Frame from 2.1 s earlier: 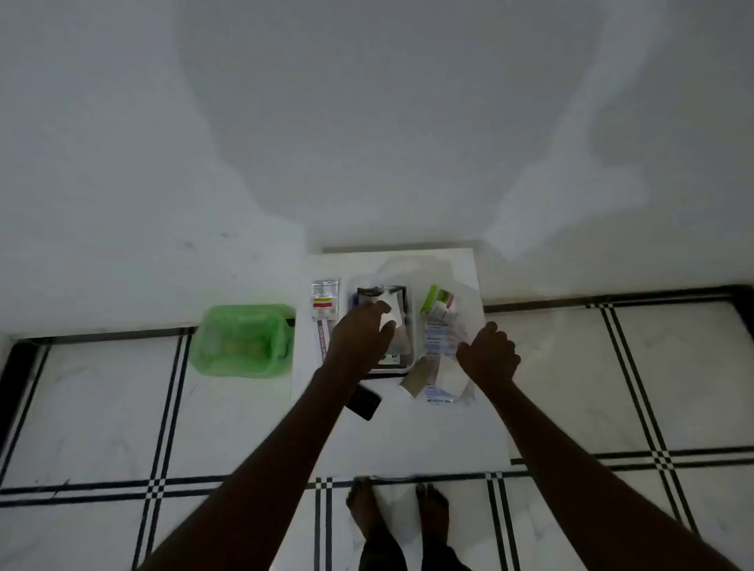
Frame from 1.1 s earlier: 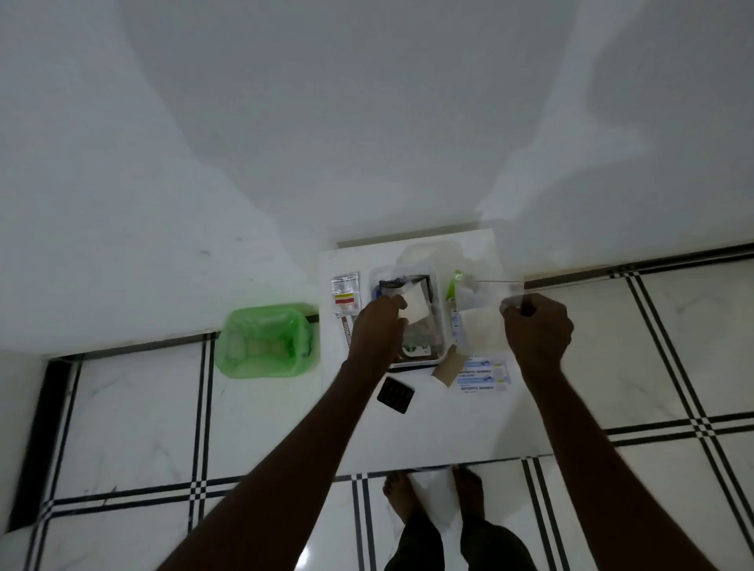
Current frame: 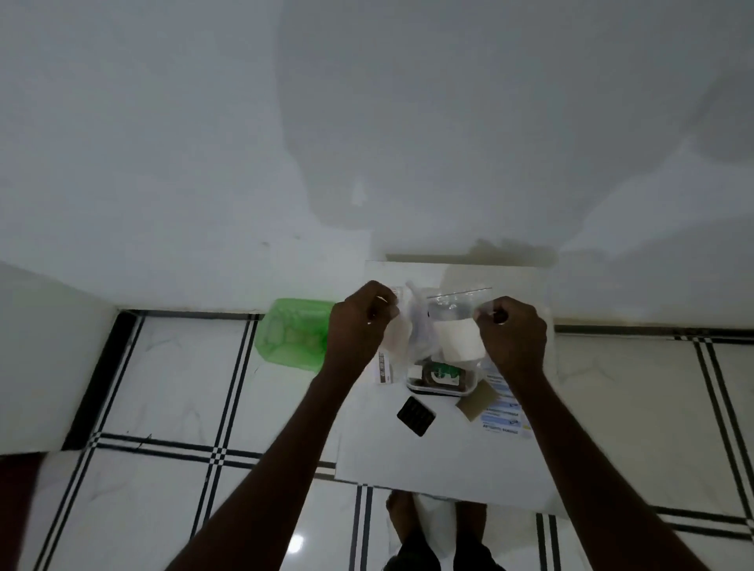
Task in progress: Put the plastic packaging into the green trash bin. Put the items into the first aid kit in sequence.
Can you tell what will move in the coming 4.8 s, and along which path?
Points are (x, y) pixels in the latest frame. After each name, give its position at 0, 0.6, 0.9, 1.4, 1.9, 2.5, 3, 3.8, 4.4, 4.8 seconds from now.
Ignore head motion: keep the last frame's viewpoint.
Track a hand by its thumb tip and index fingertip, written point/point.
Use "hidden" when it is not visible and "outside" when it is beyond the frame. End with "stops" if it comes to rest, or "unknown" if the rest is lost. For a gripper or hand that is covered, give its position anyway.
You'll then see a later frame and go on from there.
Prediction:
clear plastic wrapper with white pad: (404, 327) (282, 340) (288, 340) (301, 337) stops
clear zip bag with white pad: (458, 326) (276, 336) (281, 331) hidden hidden hidden hidden hidden hidden hidden
brown bandage roll: (476, 400) (476, 400) (476, 400) (476, 400) (476, 400) (476, 400) (473, 399) (435, 343) (428, 346) (426, 349)
small black case: (416, 416) (416, 416) (416, 416) (416, 416) (416, 416) (416, 416) (405, 411) (387, 403) (416, 302) (424, 306)
left hand: (393, 311)/(391, 306) (240, 339)/(237, 336) (251, 342)/(247, 337) (270, 341)/(274, 341) (244, 323)/(254, 318) (420, 379)/(428, 372) (421, 435)/(428, 412) (384, 404)/(388, 395) (406, 306)/(410, 303) (406, 313)/(411, 325)
right hand: (481, 309)/(483, 310) (286, 325)/(287, 329) (286, 328)/(289, 330) (291, 329)/(289, 334) (276, 306)/(272, 310) (469, 362)/(470, 356) (463, 419)/(491, 386) (416, 352)/(450, 338) (438, 367)/(428, 340) (438, 374)/(436, 346)

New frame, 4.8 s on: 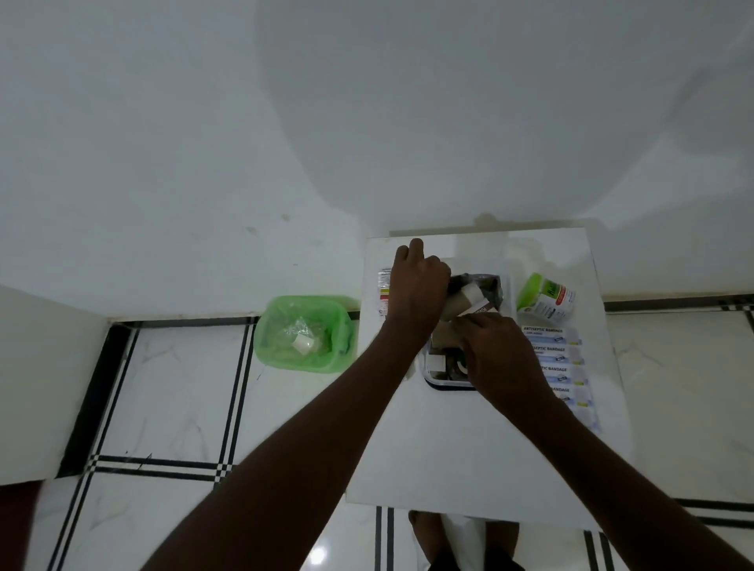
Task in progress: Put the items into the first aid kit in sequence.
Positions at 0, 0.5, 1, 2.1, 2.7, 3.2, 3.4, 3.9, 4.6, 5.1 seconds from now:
white jar with green cap: (545, 298) (537, 294) (464, 288) (458, 291) stops
long white ointment box: (397, 348) (398, 347) (399, 345) (491, 313) (501, 312) (496, 308) stops
silver medicine strip with red and yellow stripes: (384, 290) (384, 290) (384, 290) (384, 290) (384, 290) (384, 290) (384, 290) (394, 287) (459, 314) (479, 343)
left hand: (420, 291)/(427, 305) (432, 289)/(444, 282) (388, 311)/(389, 299) (481, 311)/(467, 270) (431, 306)/(446, 282) (444, 304)/(447, 282) (442, 302)/(446, 277) (402, 301)/(374, 284) (450, 312)/(440, 303) (462, 325)/(448, 308)
right hand: (466, 363)/(461, 329) (541, 316)/(554, 282) (469, 310)/(464, 272) (500, 280)/(503, 280) (489, 285)/(510, 265) (488, 330)/(503, 270) (485, 331)/(502, 275) (415, 285)/(430, 241) (527, 313)/(540, 289) (533, 387)/(595, 361)

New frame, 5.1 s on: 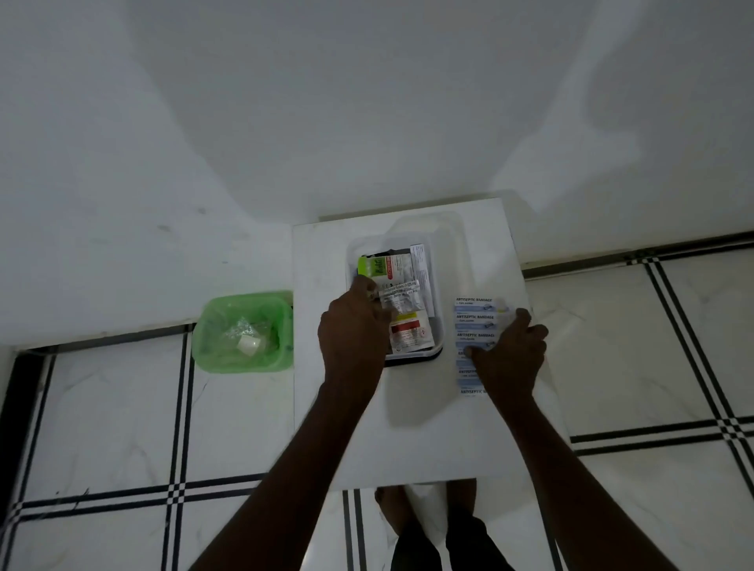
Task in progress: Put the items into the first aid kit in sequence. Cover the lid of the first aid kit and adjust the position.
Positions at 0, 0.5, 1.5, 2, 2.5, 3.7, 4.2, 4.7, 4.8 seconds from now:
sheet of antiseptic bandages: (481, 341) (460, 289) (381, 296) (381, 296) hidden hidden hidden hidden hidden
black first aid lid: (412, 359) (412, 359) (417, 356) (413, 244) (394, 289) stops
left hand: (388, 301)/(374, 285) (402, 284)/(401, 285) (338, 298)/(341, 297) (355, 297)/(355, 296) (357, 277)/(346, 272) (356, 236)/(349, 254) (363, 297)/(360, 307) (370, 333)/(362, 338) (371, 336)/(362, 337)
right hand: (465, 352)/(517, 320) (471, 259)/(476, 248) (446, 320)/(446, 321) (417, 282)/(425, 249) (379, 306)/(385, 291) (413, 228)/(424, 239) (430, 296)/(439, 309) (435, 325)/(439, 332) (435, 326)/(439, 334)

